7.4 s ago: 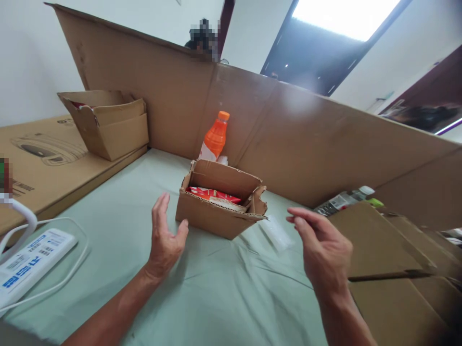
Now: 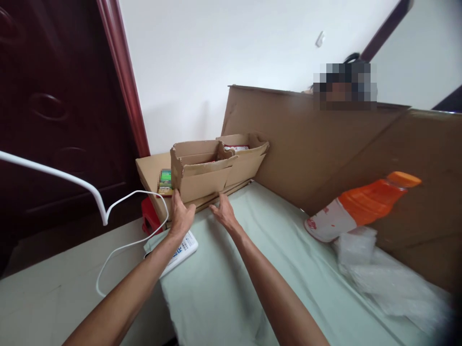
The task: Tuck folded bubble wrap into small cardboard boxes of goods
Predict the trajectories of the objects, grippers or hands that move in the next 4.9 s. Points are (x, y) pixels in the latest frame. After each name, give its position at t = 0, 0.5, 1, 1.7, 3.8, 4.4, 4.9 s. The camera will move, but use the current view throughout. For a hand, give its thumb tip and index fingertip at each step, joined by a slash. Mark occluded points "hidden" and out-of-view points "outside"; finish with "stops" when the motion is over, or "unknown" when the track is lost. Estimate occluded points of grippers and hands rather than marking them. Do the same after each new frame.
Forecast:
small cardboard box of red packets: (203, 172) (201, 171) (201, 171) (201, 171) (205, 176) (267, 215) (267, 215)
smartphone: (166, 182) (166, 181) (165, 180) (157, 172) (157, 174) (157, 174) hidden
right hand: (211, 205)/(214, 193) (219, 224)/(215, 215) (221, 222)/(218, 216) (223, 221)/(219, 216) (219, 225)/(215, 219) outside/(234, 330) outside

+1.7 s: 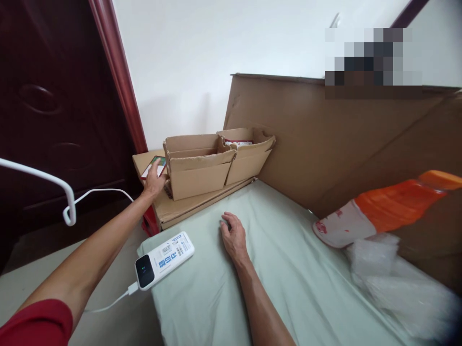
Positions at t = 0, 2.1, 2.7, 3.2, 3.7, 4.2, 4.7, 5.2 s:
small cardboard box of red packets: (198, 167) (202, 174) (273, 221) stops
left hand: (166, 173)/(162, 158) (189, 217)/(179, 189) (284, 335)/(289, 313) outside outside outside outside outside
right hand: (223, 222)/(220, 216) (219, 226)/(215, 219) outside outside unknown

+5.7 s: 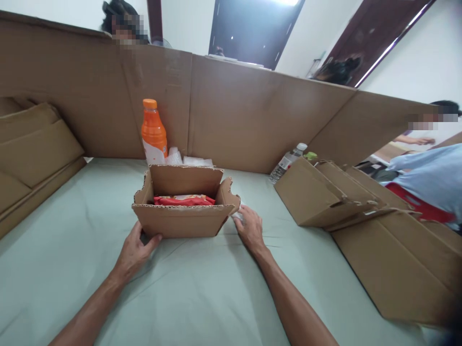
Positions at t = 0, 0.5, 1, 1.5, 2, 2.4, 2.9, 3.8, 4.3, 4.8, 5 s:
small cardboard box of red packets: (186, 204) (186, 205) (183, 195) (184, 193) (195, 187) stops
bubble wrap strip: (239, 214) (237, 252) (233, 254) (220, 261) (207, 260) (182, 307) (184, 316) (191, 308) (193, 306) (194, 302) (192, 300)
left hand: (159, 232)/(153, 221) (163, 232)/(152, 217) (160, 219)/(148, 203) (161, 219)/(152, 205) (170, 211)/(164, 198) (155, 223)/(144, 207) (169, 321)/(177, 303) (170, 336)/(184, 301) (177, 337)/(184, 295) (176, 333)/(185, 296) (178, 331)/(187, 295)
right hand: (238, 218)/(236, 211) (244, 262)/(240, 248) (226, 230)/(225, 215) (224, 259)/(220, 247) (211, 242)/(207, 240) (204, 295)/(197, 278) (209, 264)/(208, 265) (230, 289)/(209, 280) (207, 301)/(202, 293) (217, 241)/(216, 228) (227, 287)/(221, 271)

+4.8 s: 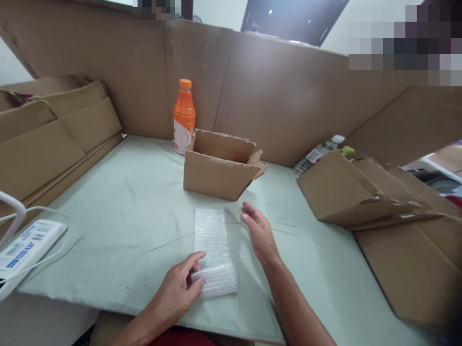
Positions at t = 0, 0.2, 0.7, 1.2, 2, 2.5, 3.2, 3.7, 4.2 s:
bubble wrap strip: (214, 258) (213, 256) (212, 254) (215, 255) (214, 288) (216, 278) (208, 273) (209, 268) (211, 273)
left hand: (198, 278)/(205, 255) (199, 277)/(207, 255) (199, 267)/(200, 240) (194, 286)/(205, 257) (188, 335)/(205, 338) (195, 297)/(202, 279) (194, 322)/(210, 297) (195, 278)/(201, 260) (193, 278)/(199, 261)
right hand: (238, 216)/(237, 206) (245, 253)/(239, 240) (230, 264)/(226, 252) (238, 266)/(236, 262) (237, 340)/(232, 335) (241, 326)/(238, 314) (227, 317)/(218, 298) (229, 295)/(224, 281) (230, 296)/(227, 279)

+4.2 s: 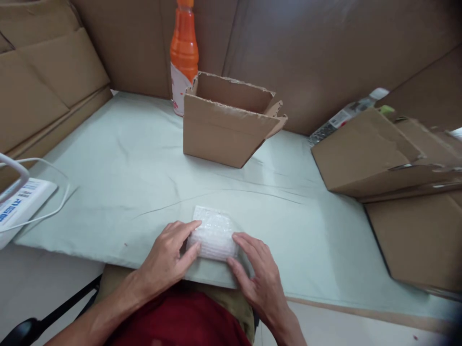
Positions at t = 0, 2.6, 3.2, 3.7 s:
bubble wrap strip: (214, 235) (346, 124) (252, 99) (247, 107)
left hand: (195, 239)/(202, 224) (205, 139)/(219, 136) stops
right hand: (234, 256)/(231, 241) (330, 180)/(326, 173) (257, 104)/(258, 110) (252, 113)/(251, 121)

